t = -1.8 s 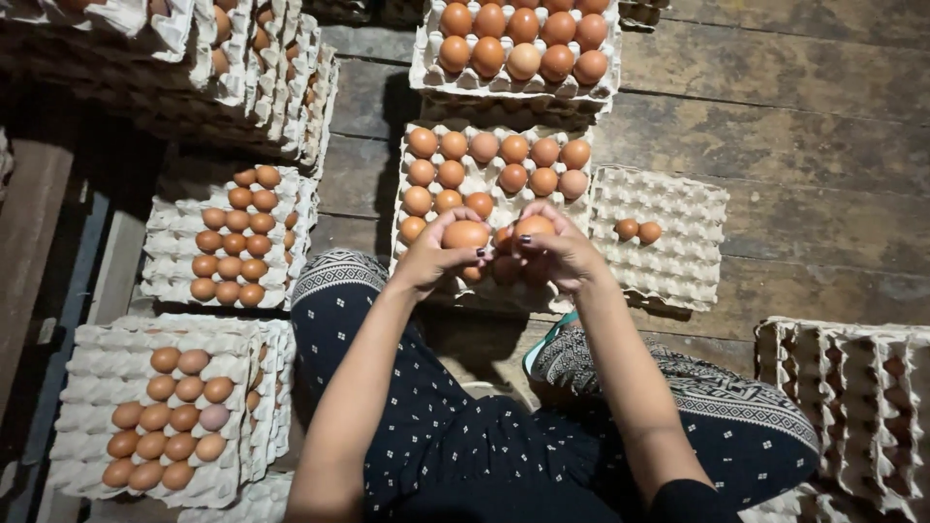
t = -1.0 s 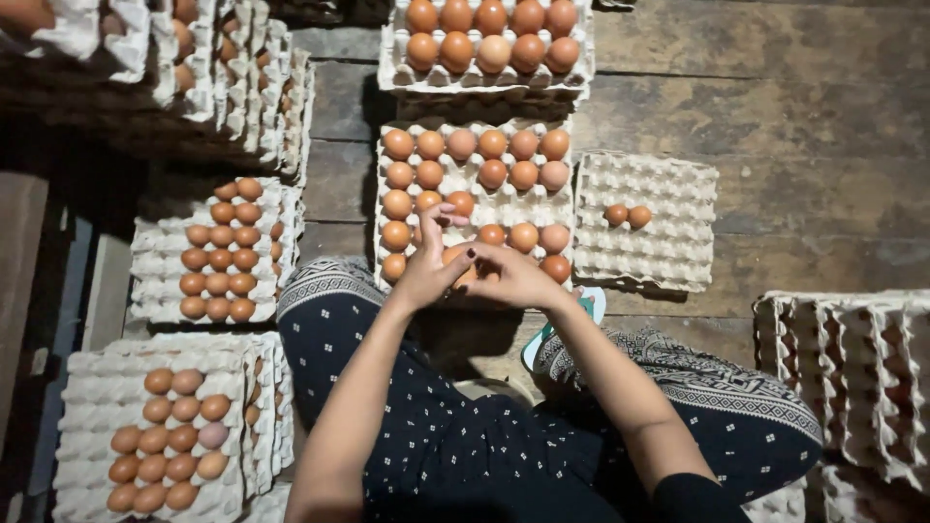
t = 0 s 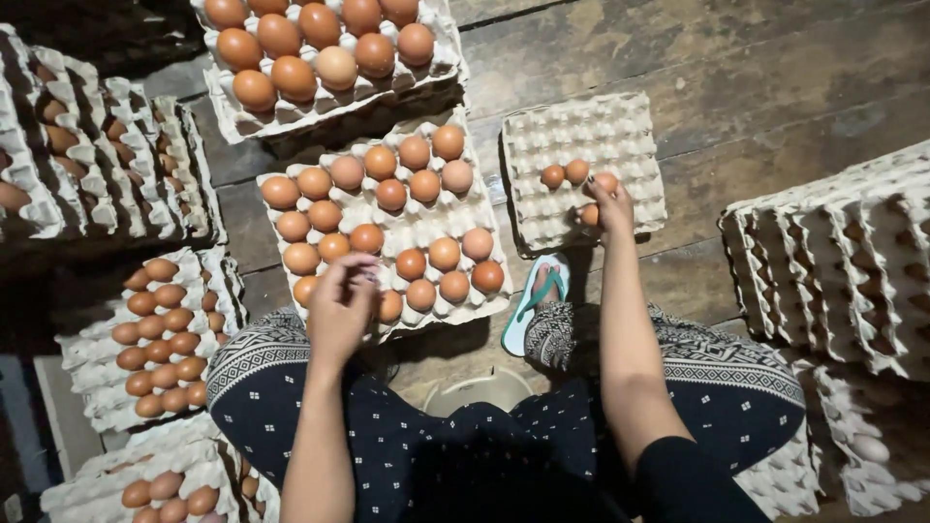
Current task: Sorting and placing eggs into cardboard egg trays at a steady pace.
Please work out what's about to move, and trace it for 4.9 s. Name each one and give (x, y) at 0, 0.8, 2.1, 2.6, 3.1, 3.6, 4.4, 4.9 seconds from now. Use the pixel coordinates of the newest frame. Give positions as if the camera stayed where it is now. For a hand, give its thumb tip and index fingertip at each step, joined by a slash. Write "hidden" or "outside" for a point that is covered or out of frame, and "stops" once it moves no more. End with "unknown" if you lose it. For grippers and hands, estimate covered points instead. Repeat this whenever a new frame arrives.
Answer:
brown egg: (604, 183) (580, 188) (570, 187) stops
brown egg: (590, 215) hidden (597, 166) (593, 162) stops
pinkish brown egg: (346, 171) (346, 171) (346, 171) (346, 171) (346, 171) (346, 171) (346, 171) (327, 159)
orange-brown egg: (379, 161) (379, 161) (379, 161) (379, 161) (379, 161) (379, 161) (369, 139) (371, 142)
left hand: (371, 282)/(376, 260) (332, 256)/(334, 246) (336, 258)/(339, 247) (315, 259)/(319, 248) (251, 291)/(232, 277) (191, 343)/(172, 335) (188, 358)/(177, 351) (192, 355)/(187, 349)
right hand: (588, 180)/(599, 178) (566, 195)/(589, 183) (588, 176)/(601, 152) (586, 155)/(605, 123) (414, 142)/(398, 113) (370, 155)/(360, 117) (363, 150)/(365, 110) (352, 180)/(326, 136)

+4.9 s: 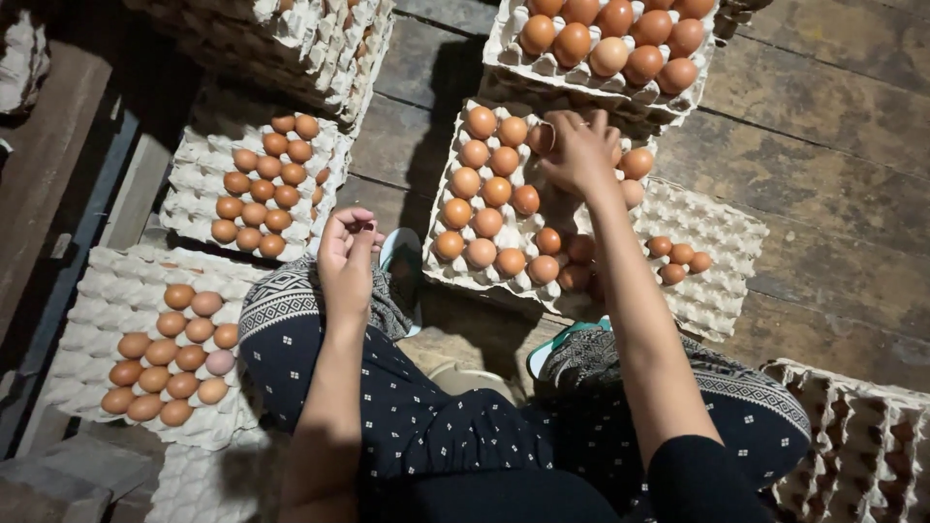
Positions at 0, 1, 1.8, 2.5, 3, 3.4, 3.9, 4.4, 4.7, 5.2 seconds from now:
pinkish brown egg: (542, 138) (558, 170) (721, 242) (701, 294) (706, 284) (696, 280) (705, 277) stops
brown egg: (481, 122) (481, 122) (481, 122) (481, 122) (481, 122) (481, 122) (481, 122) (481, 122) (501, 109) (509, 102)
left hand: (372, 227)/(371, 220) (381, 232)/(383, 223) (476, 230)/(482, 219) (452, 216)/(458, 202) (456, 214)/(461, 201) (453, 216)/(459, 206) (441, 222)/(448, 210) (399, 229)/(404, 217) (393, 235)/(397, 220) (404, 240)/(410, 226)
right hand: (541, 166)/(546, 119) (547, 167)/(552, 152) (735, 236)/(744, 226) (693, 293)/(706, 288) (699, 293)/(710, 281) (691, 283)/(710, 271) (719, 219)/(737, 202) (529, 162)/(538, 144) (502, 112)/(499, 97) (520, 97)/(516, 83)

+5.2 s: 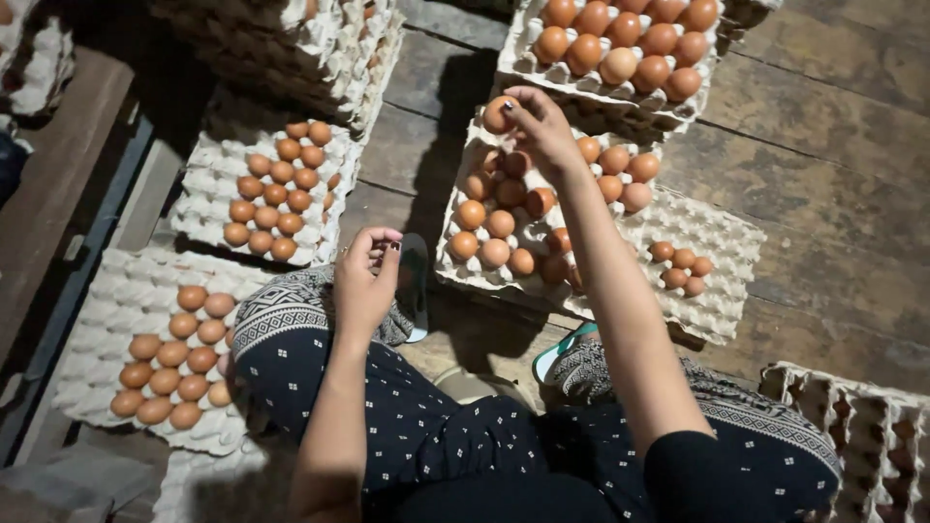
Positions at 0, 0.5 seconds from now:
brown egg: (500, 113) (613, 208)
left hand: (393, 254)/(398, 240) (461, 260)/(468, 252)
right hand: (511, 109)/(506, 95) (580, 216)/(592, 191)

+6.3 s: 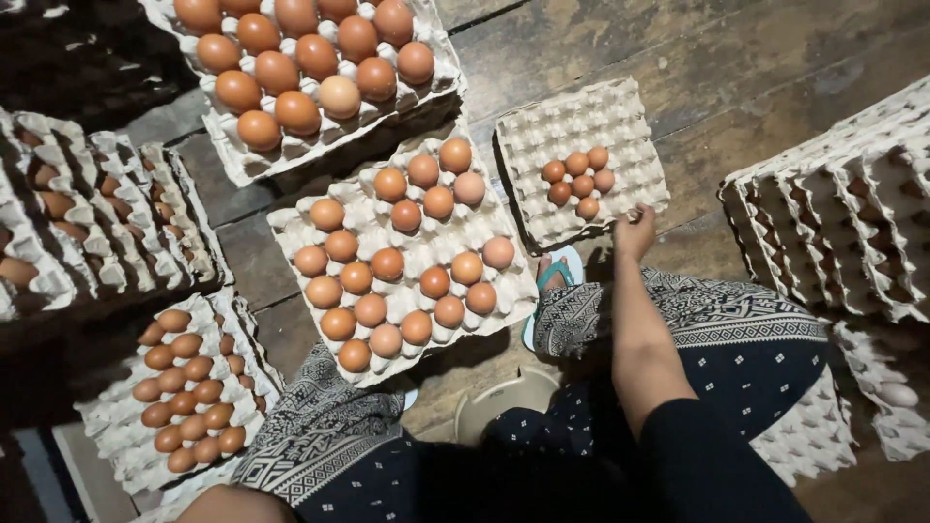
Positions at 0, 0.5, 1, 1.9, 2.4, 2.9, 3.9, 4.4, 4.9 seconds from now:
light orange egg: (466, 267) (466, 267) (466, 267) (453, 235) (510, 217) (628, 163) (613, 176) (606, 171) (606, 171)
brown egg: (456, 155) (456, 155) (456, 155) (456, 155) (456, 155) (456, 155) (456, 155) (456, 155) (425, 141)
right hand: (627, 211)/(638, 200) (604, 159)/(608, 131) (468, 215)/(461, 194) (454, 248)/(436, 215) (505, 187)/(503, 197) (627, 156)/(638, 149) (614, 188)/(617, 173) (569, 146)/(575, 127) (427, 156)/(428, 128)

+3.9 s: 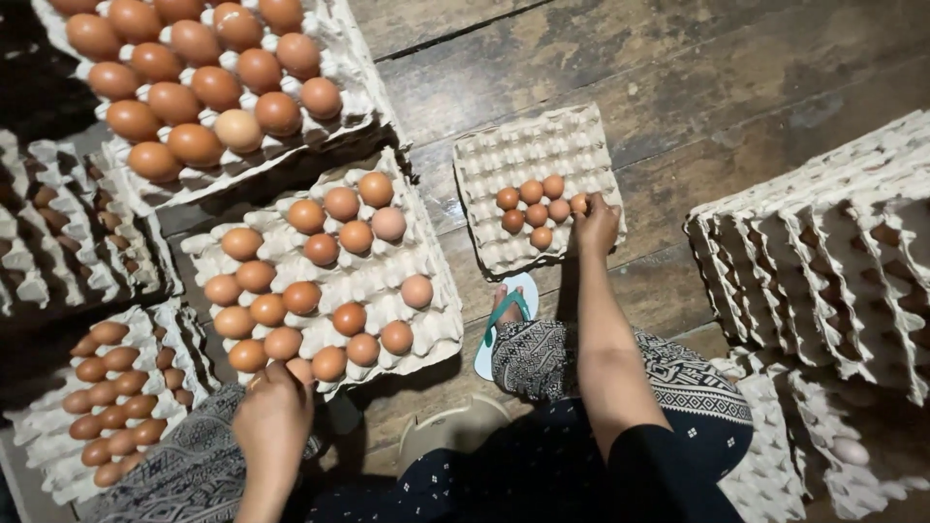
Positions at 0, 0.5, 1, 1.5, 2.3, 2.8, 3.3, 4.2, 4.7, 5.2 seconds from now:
brown egg: (375, 189) (375, 189) (373, 180) (447, 192) (587, 178) (586, 180) (566, 171) stops
left hand: (303, 379)/(277, 383) (307, 369)/(290, 377) (322, 372)/(294, 366) (317, 376)/(289, 369) (311, 374)/(287, 379) (316, 378)/(292, 378) (317, 369)/(297, 372) (231, 318)/(258, 312) (243, 317)/(270, 311) (225, 335)/(224, 319)
right hand: (582, 217)/(585, 202) (532, 177)/(537, 159) (378, 192)/(380, 163) (464, 212)/(463, 167) (582, 184)/(590, 167) (585, 183)/(591, 169) (677, 211)/(673, 200) (415, 243)/(413, 209) (404, 255)/(409, 227) (346, 269)/(342, 248)

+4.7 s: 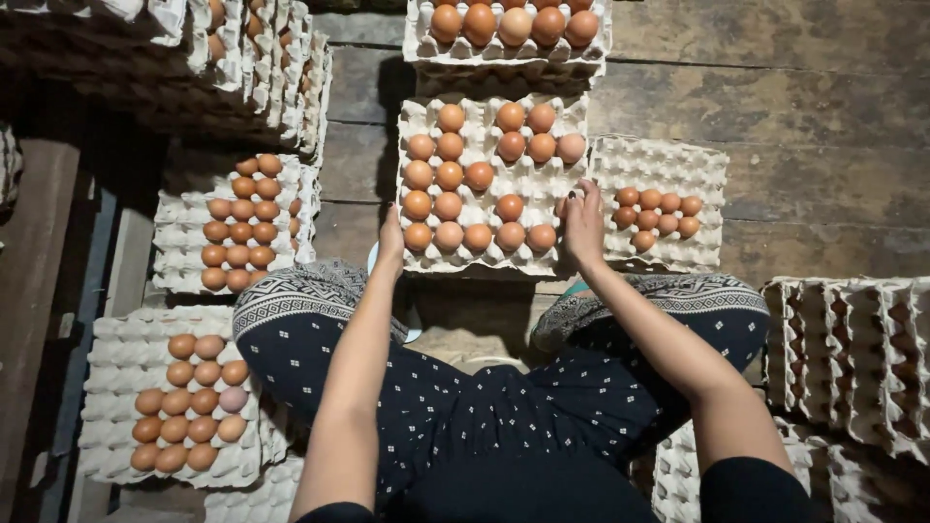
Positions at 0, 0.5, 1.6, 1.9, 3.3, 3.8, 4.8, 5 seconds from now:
orange-brown egg: (510, 116) (510, 116) (510, 116) (510, 116) (510, 116) (492, 120) (577, 158) (583, 163)
orange-brown egg: (417, 205) (417, 205) (436, 213) (416, 209) (357, 212) (357, 212) (398, 203) (423, 197)
left hand: (393, 197)/(405, 207) (387, 200)/(388, 189) (450, 222)/(440, 192) (413, 179)/(415, 187) (342, 190)/(348, 196) (344, 192)/(349, 195) (384, 180)/(390, 180) (403, 176)/(413, 174)
right hand: (570, 196)/(578, 178) (523, 185)/(531, 166) (537, 225)/(523, 213) (545, 217)/(532, 206) (504, 137)/(508, 113) (483, 129)/(487, 95) (593, 110)/(569, 138) (609, 134)/(577, 140)

